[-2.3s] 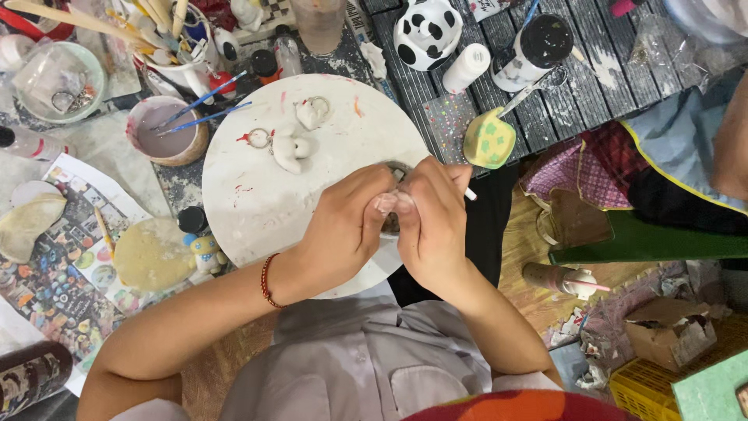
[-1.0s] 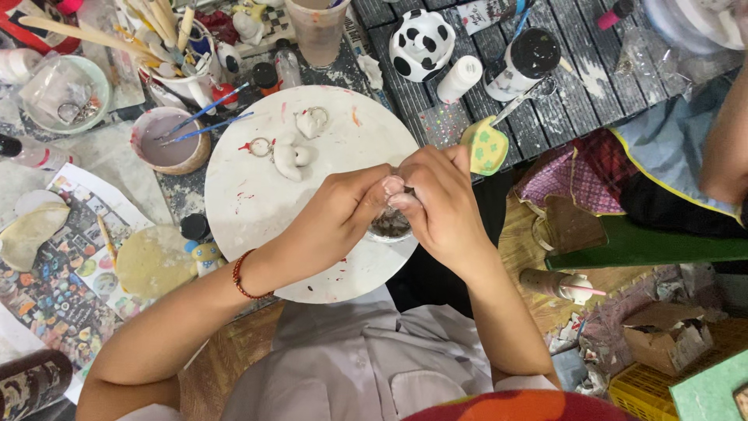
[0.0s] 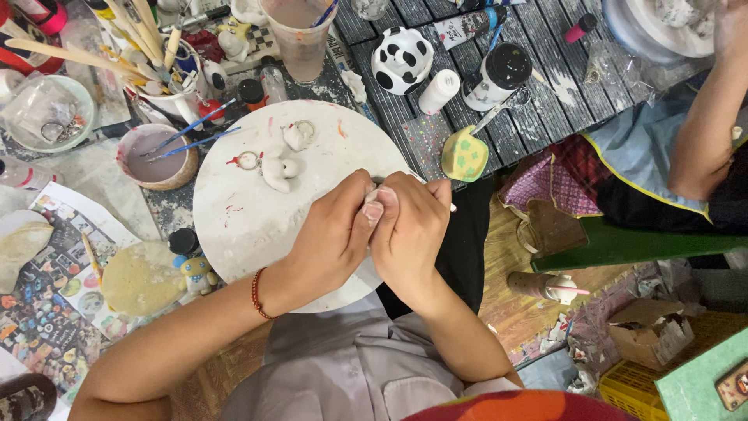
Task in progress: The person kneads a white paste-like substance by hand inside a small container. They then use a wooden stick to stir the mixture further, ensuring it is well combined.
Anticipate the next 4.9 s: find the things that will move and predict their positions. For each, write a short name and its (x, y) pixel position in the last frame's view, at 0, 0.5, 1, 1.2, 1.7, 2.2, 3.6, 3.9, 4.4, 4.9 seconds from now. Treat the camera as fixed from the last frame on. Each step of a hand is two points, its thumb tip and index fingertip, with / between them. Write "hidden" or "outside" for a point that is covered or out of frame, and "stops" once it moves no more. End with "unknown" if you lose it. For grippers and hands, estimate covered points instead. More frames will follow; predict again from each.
flat wooden stick: hidden hidden hidden hidden hidden hidden (20, 68) (20, 68) (20, 68) outside
left hand: (373, 203)/(366, 204) (360, 197)/(366, 210) (382, 204)/(369, 196) (375, 219)/(363, 194) (364, 242)/(362, 183) (371, 261)/(361, 160) (347, 259)/(328, 186) (282, 218)/(266, 196) (273, 182)/(261, 168) (260, 172)/(244, 159)
right hand: (385, 186)/(380, 203) (366, 198)/(376, 204) (377, 210)/(395, 202) (385, 215)/(395, 193) (381, 211)/(386, 199) (411, 196)/(409, 179) (313, 172)/(321, 170) (241, 152)/(242, 133) (97, 48)/(44, 3) outside

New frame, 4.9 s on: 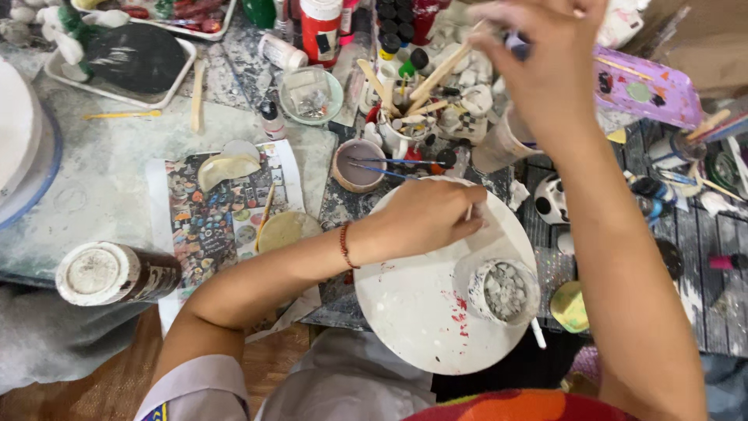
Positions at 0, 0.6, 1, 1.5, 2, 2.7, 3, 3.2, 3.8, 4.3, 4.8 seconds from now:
flat wooden stick: (444, 68) (545, 269) (524, 284) (523, 280) (528, 277) stops
left hand: (482, 225)/(471, 209) (508, 283)/(506, 271) (502, 284)/(511, 276) (499, 279)/(500, 270) (500, 276)/(504, 265) (499, 275)/(497, 264) (502, 273)/(500, 265) (501, 274)/(493, 266) (503, 272)/(499, 261) (504, 275)/(506, 263) (507, 273)/(510, 263)
right hand: (481, 45)/(488, 26) (607, 279)/(601, 270) (554, 313)/(559, 298) (545, 305)/(554, 287) (557, 302)/(562, 284) (552, 302)/(559, 284) (549, 297)/(557, 282) (547, 295)/(557, 283) (542, 289)/(557, 286) stops

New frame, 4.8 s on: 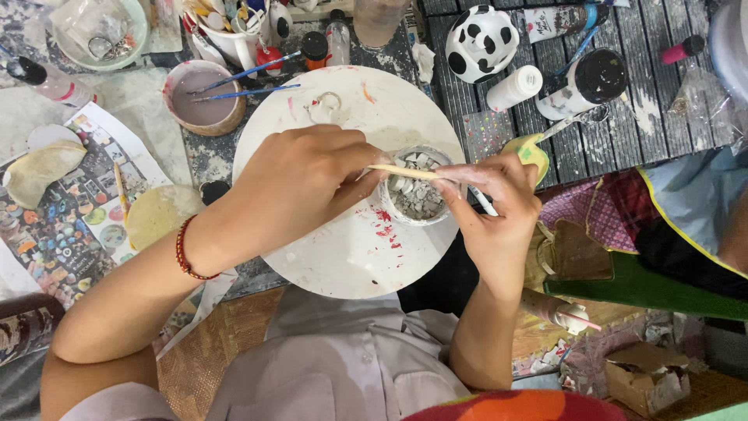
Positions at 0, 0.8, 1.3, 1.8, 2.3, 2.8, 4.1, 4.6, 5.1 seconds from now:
flat wooden stick: (409, 172) (414, 173) (415, 173) (416, 175) (422, 173) (426, 172) (429, 178) (443, 176) (451, 179)
left hand: (380, 181)/(381, 167) (373, 178)/(394, 155) (374, 180)/(396, 157) (370, 174)/(398, 156) (377, 178)/(407, 157) (382, 179)/(403, 161) (398, 189)/(418, 166) (383, 229)/(429, 166) (382, 234)/(429, 170)
right hand: (439, 184)/(448, 170) (447, 192)/(450, 180) (440, 192)/(452, 164) (453, 193)/(458, 179) (453, 189)/(462, 178) (453, 183)/(467, 174) (452, 186)/(478, 176) (446, 181)/(483, 167) (429, 186)/(479, 168)

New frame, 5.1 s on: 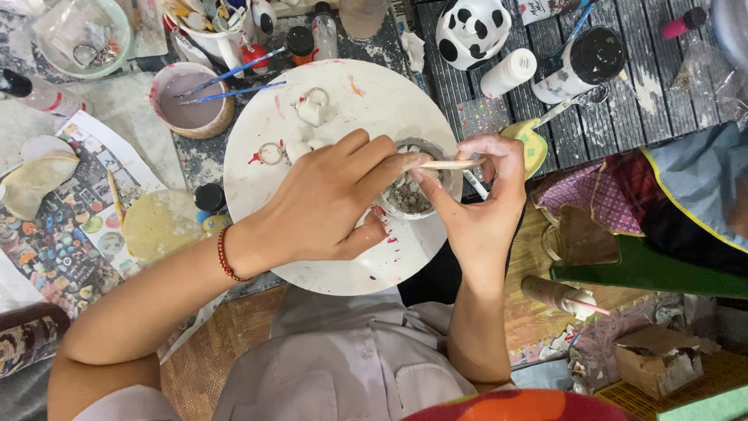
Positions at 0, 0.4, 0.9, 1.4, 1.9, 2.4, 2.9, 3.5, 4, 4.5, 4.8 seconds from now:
small white cup of grey paste: (411, 181) (411, 181) (411, 181) (411, 181) (411, 181) (411, 181) (411, 181) (411, 181) (411, 181) (408, 197) (408, 196)
flat wooden stick: (438, 165) (422, 158) (423, 164) (425, 167) (422, 163) (427, 166) (425, 164) (449, 163) (476, 187) (469, 173) (489, 194)
left hand: (371, 225)/(414, 157) (373, 165)/(390, 141) (380, 174)/(401, 147) (384, 178)/(404, 153) (375, 169)/(398, 144) (383, 178)/(407, 150) (369, 178)/(413, 145) (386, 184)/(414, 154) (401, 239)/(414, 114) (400, 244)/(423, 124) (404, 250)/(421, 124)
right hand: (418, 174)/(467, 152) (449, 177)/(458, 149) (443, 174)/(459, 158) (433, 173)/(460, 163) (443, 177)/(447, 157) (428, 173)/(450, 161) (441, 175)/(445, 156) (468, 164)/(478, 142) (507, 175)/(480, 161) (481, 188)/(474, 165) (487, 204)/(490, 186)

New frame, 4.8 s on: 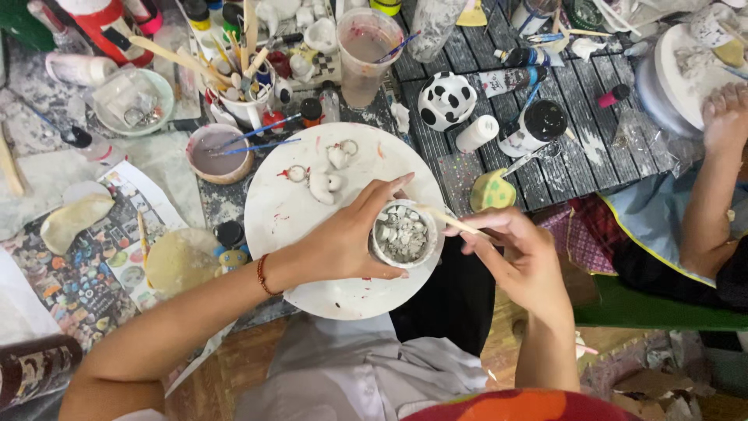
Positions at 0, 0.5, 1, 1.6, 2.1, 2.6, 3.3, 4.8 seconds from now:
flat wooden stick: (470, 229) (474, 244) (460, 231) (459, 234) (455, 239) (472, 223) (455, 252) (443, 242)
left hand: (402, 279)/(412, 175) (413, 275)/(406, 189) stops
right hand: (469, 238)/(470, 223) (495, 246)/(493, 245) (479, 222)/(469, 229) (479, 224)/(475, 230) (456, 243)/(459, 244) (481, 208)/(474, 222) (454, 251)/(458, 246) (439, 253)/(441, 249)

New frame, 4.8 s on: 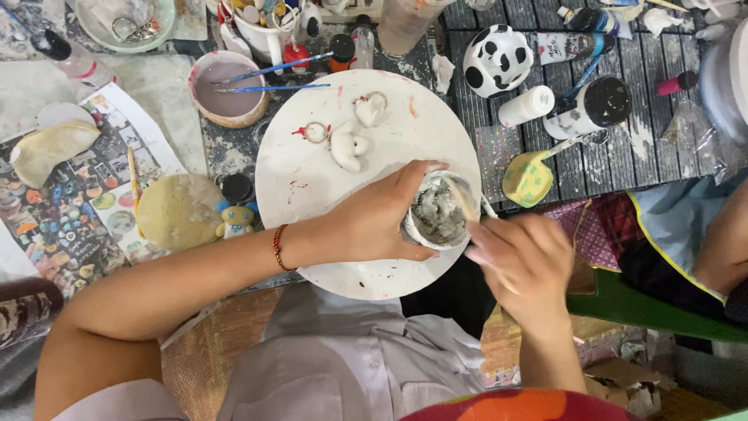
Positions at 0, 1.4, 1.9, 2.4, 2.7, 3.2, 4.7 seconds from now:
flat wooden stick: (482, 234) (509, 213) (529, 228) (454, 246) (485, 236) (463, 269) (473, 233)
right hand: (474, 244)/(480, 242) (517, 200)/(508, 215) (535, 221)/(529, 223) (454, 269)/(457, 261) (483, 244)/(485, 242) (451, 289)/(460, 276) (477, 254)/(485, 245)

